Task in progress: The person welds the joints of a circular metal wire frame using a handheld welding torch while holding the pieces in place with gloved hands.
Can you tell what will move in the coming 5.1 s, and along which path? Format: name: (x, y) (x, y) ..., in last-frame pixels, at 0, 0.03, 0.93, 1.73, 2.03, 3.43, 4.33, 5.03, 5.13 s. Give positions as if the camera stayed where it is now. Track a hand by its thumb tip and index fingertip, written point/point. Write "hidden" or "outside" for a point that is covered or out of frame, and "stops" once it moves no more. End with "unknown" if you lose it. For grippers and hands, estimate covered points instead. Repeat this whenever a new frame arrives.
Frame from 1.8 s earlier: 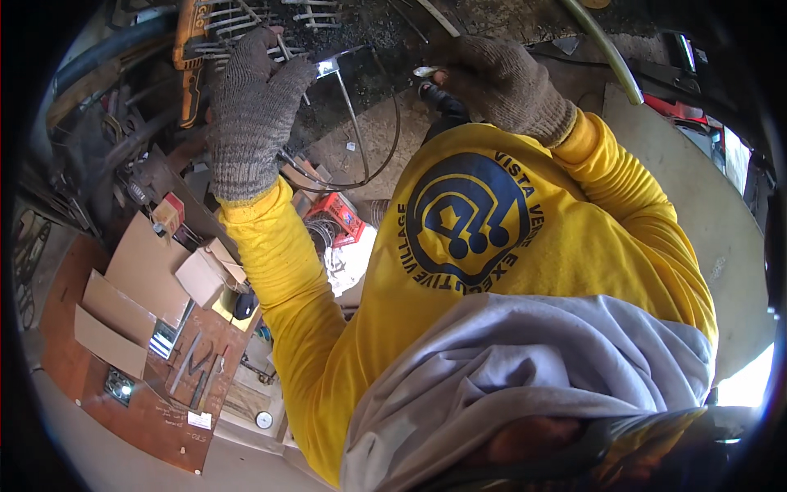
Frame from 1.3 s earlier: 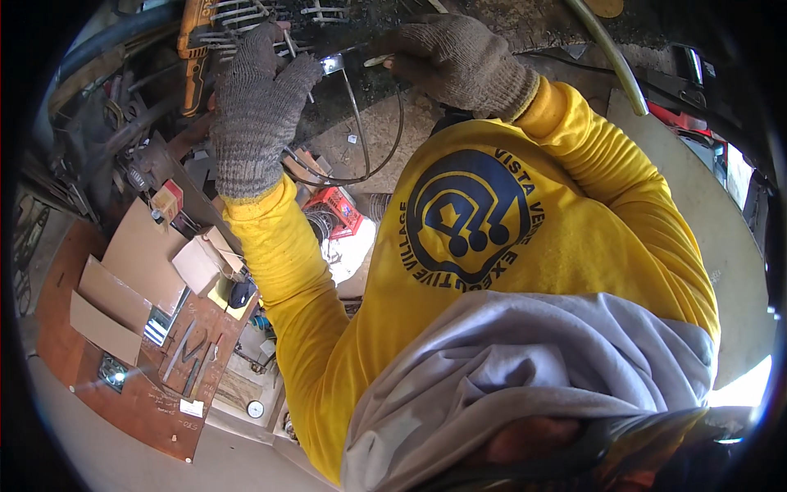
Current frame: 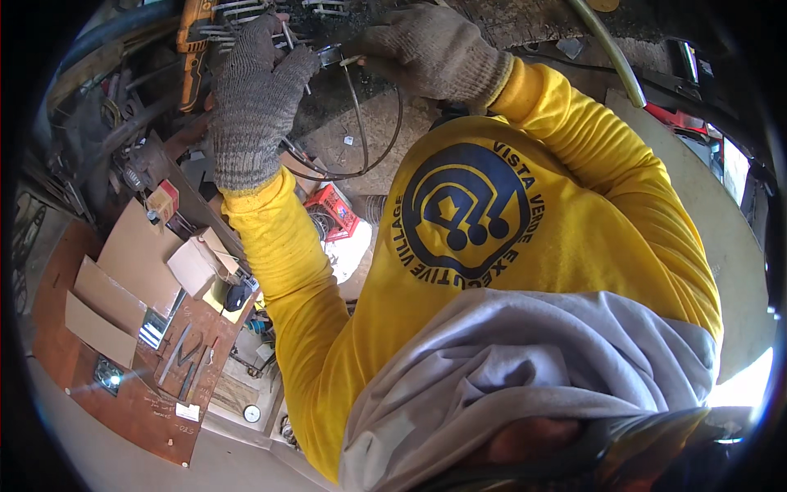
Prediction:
small metal bracket with rod: (328, 55) (328, 56) (298, 48) hidden hidden (333, 68) (331, 69) (338, 90) (337, 88)
small white marking chalk: (350, 60) (347, 62) (351, 55) hidden hidden (353, 78) (345, 78) (386, 85) (383, 85)
left hand: (311, 55)/(289, 20) (311, 55)/(289, 19) (270, 54)/(253, 29) (247, 54)/(221, 30) (243, 60)/(220, 32) (319, 64)/(290, 32) (311, 67)/(289, 34) (321, 87)/(291, 53) (322, 86)/(293, 51)
right hand: (373, 62)/(356, 49) (376, 63)/(359, 49) (385, 54)/(354, 42) (365, 49)/(344, 46) (381, 42)/(361, 36) (377, 75)/(355, 62) (377, 80)/(360, 68) (404, 82)/(386, 69) (401, 86)/(380, 72)

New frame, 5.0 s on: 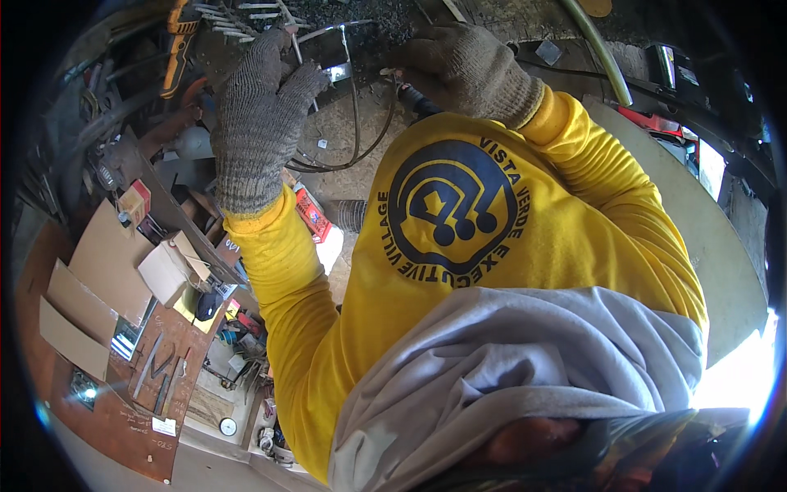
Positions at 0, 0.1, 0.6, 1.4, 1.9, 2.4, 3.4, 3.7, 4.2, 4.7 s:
small metal bracket with rod: (338, 73) (338, 71) (339, 72) (340, 70) (343, 89) (343, 86) (345, 85) (344, 109) (356, 79) (363, 69)
small white marking chalk: (389, 71) (386, 71) (359, 78) (377, 82) (387, 85) hidden hidden (403, 97) (415, 87) (391, 80)
left hand: (322, 67)/(293, 32) (323, 67)/(295, 31) (326, 64)/(299, 27) (322, 63)/(296, 27) (327, 81)/(306, 41) (328, 77)/(304, 37) (327, 78)/(304, 40) (327, 100)/(308, 60) (337, 76)/(315, 35) (346, 63)/(324, 23)
right hand: (407, 70)/(390, 55) (404, 73)/(385, 58) (380, 81)/(356, 66) (380, 75)/(352, 69) (410, 89)/(392, 70) (391, 99)/(366, 84) (393, 94)/(365, 80) (416, 91)/(402, 76) (426, 91)/(414, 76) (403, 94)/(393, 73)

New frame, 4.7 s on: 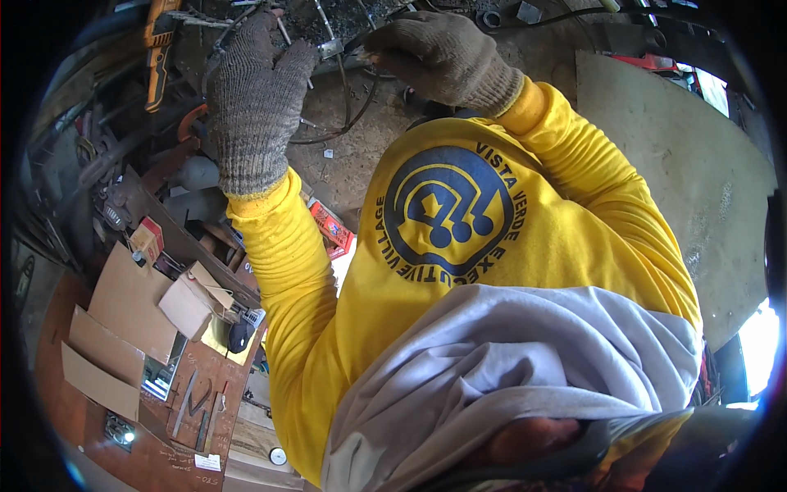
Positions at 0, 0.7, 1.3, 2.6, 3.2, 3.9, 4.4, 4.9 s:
small metal bracket with rod: (330, 49) (328, 42) (334, 55) (342, 57) (335, 57) (342, 67) stops
small white marking chalk: (360, 53) (350, 50) (378, 51) (377, 49) (367, 61) (356, 76) (370, 78) (378, 65)
left hand: (309, 46)/(279, 15) (306, 42)/(278, 10) (313, 51)/(286, 17) (322, 55)/(295, 20) (317, 56)/(293, 21) (318, 65)/(295, 26) (330, 61)/(311, 22) (328, 64)/(307, 25)
right hand: (377, 64)/(362, 46) (372, 60)/(356, 40) (397, 58)/(385, 42) (396, 65)/(371, 52) (390, 69)/(368, 53) (380, 82)/(360, 67) (405, 87)/(381, 70) (405, 73)/(386, 57)

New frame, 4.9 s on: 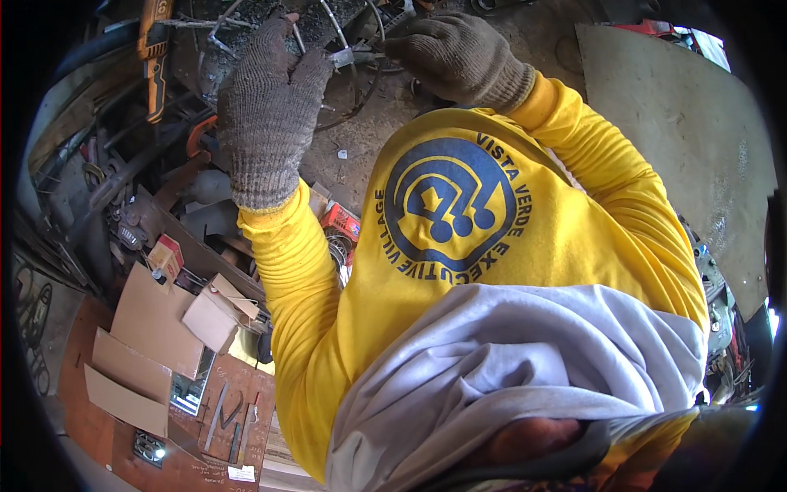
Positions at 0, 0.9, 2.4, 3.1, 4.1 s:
small metal bracket with rod: (342, 58) (351, 66) (356, 83) (352, 117) (347, 112)
small white marking chalk: (376, 54) hidden (391, 74) (402, 99) hidden
left hand: (323, 57)/(296, 23) (332, 64)/(303, 25) (343, 79)/(320, 43) (344, 115)/(317, 81) (327, 110)/(302, 77)
right hand: (405, 59)/(383, 45) (394, 74)/(364, 66) (417, 75)/(400, 54) (417, 105)/(414, 87) (383, 121)/(357, 110)

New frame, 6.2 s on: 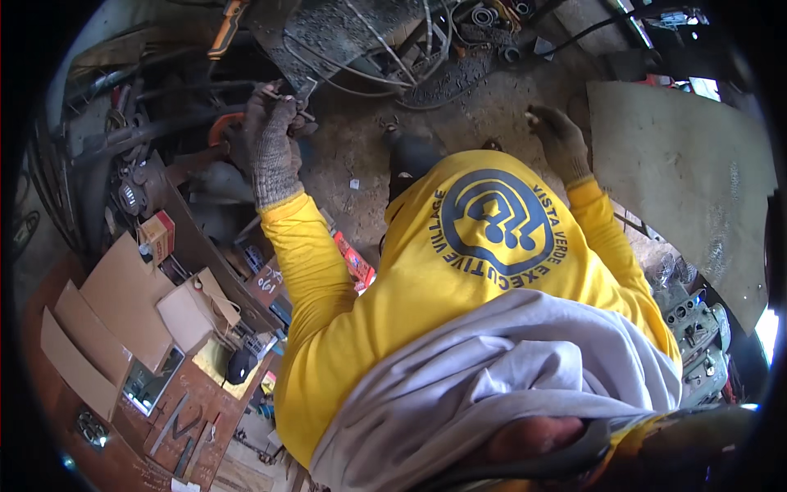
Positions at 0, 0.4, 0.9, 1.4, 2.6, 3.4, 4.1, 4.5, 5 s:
small metal bracket with rod: (304, 90) (348, 30) (344, 29) (349, 30) (348, 35) (345, 39) (355, 49) stops
small white marking chalk: (531, 117) (488, 111) (432, 112) (357, 49) hidden hidden (360, 61) (357, 45) hidden
left hand: (285, 99)/(277, 86) (328, 34)/(324, 26) (330, 37)/(331, 30) (332, 41)/(338, 36) (328, 51)/(336, 41) (324, 55)/(332, 43) (335, 62)/(342, 53) (336, 61)/(343, 59) (336, 63)/(343, 60)
right hand: (534, 115)/(529, 106) (490, 122)/(494, 102) (437, 125)/(438, 102) (352, 60)/(365, 50) (335, 52)/(346, 53) (336, 55)/(349, 53) (351, 76)/(361, 69) (349, 60)/(361, 53) (340, 64)/(352, 61)

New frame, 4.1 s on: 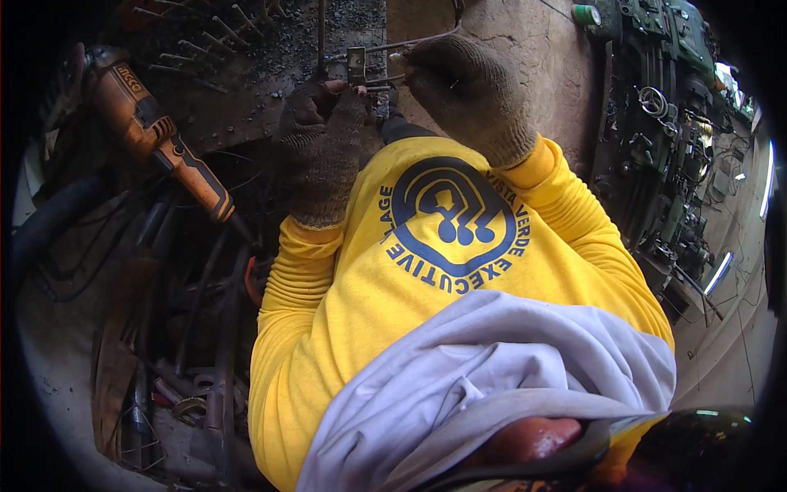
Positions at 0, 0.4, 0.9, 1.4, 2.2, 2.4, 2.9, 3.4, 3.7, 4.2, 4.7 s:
small metal bracket with rod: (357, 65) (356, 65) (357, 66) (357, 66) (376, 63) (377, 60) (375, 59) (374, 59) (375, 60) (380, 81) (334, 54)
small white marking chalk: (398, 58) (375, 50) hidden hidden (409, 38) (410, 40) (392, 42) (403, 50) (393, 44) (444, 53) (432, 50)
left hand: (355, 92)/(345, 83) (358, 89)/(350, 87) (360, 90)/(350, 89) (366, 88)/(358, 87) (376, 90)/(365, 85) (378, 85)/(364, 78) (384, 83)/(369, 79) (383, 82)/(372, 79) (384, 82)/(374, 80) (372, 102)/(356, 94) (318, 72)/(284, 44)
right hand: (409, 75)/(408, 62) (389, 65)/(387, 53) (379, 79)/(387, 66) (376, 71)/(380, 61) (417, 58)/(418, 43) (421, 61)/(420, 48) (401, 67)/(402, 52) (405, 74)/(409, 61) (396, 69)/(403, 56) (454, 74)/(454, 58) (445, 67)/(437, 45)

